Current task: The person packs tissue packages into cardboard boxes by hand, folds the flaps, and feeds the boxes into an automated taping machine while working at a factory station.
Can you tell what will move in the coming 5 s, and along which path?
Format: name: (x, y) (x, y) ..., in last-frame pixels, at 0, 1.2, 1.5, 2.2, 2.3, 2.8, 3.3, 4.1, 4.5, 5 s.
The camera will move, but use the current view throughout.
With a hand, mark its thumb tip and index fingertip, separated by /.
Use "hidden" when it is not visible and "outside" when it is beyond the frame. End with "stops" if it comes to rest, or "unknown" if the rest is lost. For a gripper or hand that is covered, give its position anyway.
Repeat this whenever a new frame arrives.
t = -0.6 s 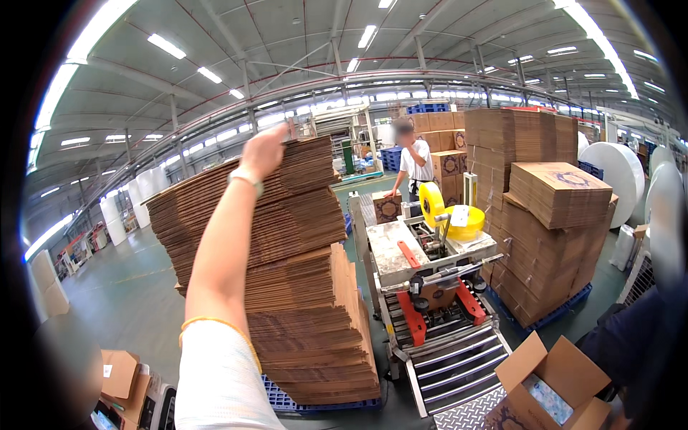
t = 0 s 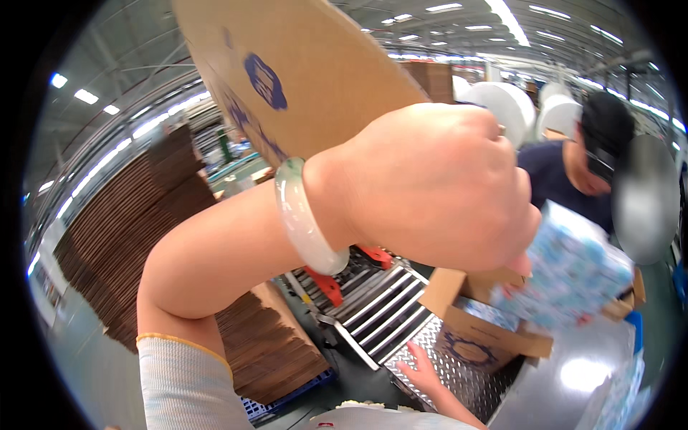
brown cardboard box: (296, 81) (416, 349) (464, 380) (449, 388) (447, 390) (407, 350) (466, 379) (457, 378) (440, 389) (440, 389)
left hand: (492, 223)/(457, 200) (383, 327)/(367, 294) (387, 365)/(420, 332) (417, 420)/(422, 413) (442, 396)/(458, 374) (368, 317)/(368, 307) (435, 364)/(438, 358) (489, 369)/(504, 358) outside outside/(581, 417)
right hand: (397, 365)/(409, 343) (453, 384)/(464, 388) (517, 388)/(523, 392) (477, 393)/(485, 378) (479, 390)/(487, 378) (442, 380)/(437, 378) (416, 381)/(428, 372) unknown

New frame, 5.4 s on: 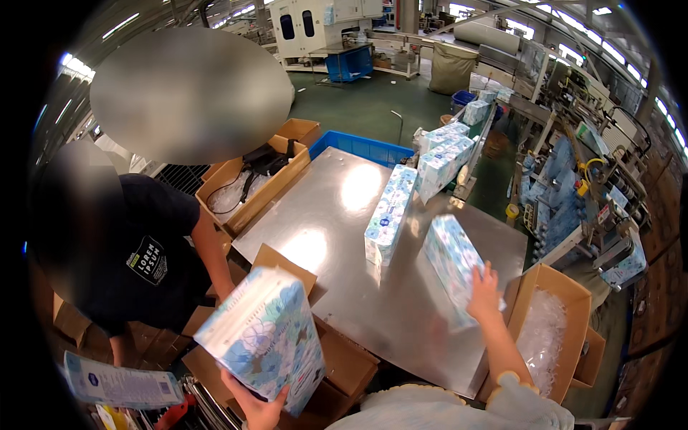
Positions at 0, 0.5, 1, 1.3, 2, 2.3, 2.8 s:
blue floral tissue pack: (263, 339) (342, 392) (341, 397) (339, 394) (348, 378) stops
blue floral tissue pack: (459, 266) (405, 281) (307, 373) (337, 371) (330, 365) stops
blue floral tissue pack: (390, 212) (390, 212) (390, 212) (390, 212) (343, 241) (334, 261) (298, 367)
blue floral tissue pack: (444, 167) (444, 167) (444, 167) (444, 167) (425, 212) (424, 276) (345, 276)
left hand: (285, 386)/(240, 360) (346, 403)/(341, 381) (345, 416)/(337, 402) (315, 398)/(308, 388) (356, 249)/(333, 224) (319, 254)/(314, 246) (309, 407)/(278, 388)
right hand: (470, 304)/(479, 267) (429, 307)/(448, 269) (313, 387)/(273, 387) (334, 388)/(324, 380) (407, 217)/(418, 214) (412, 317)/(415, 303) (391, 298)/(373, 274)

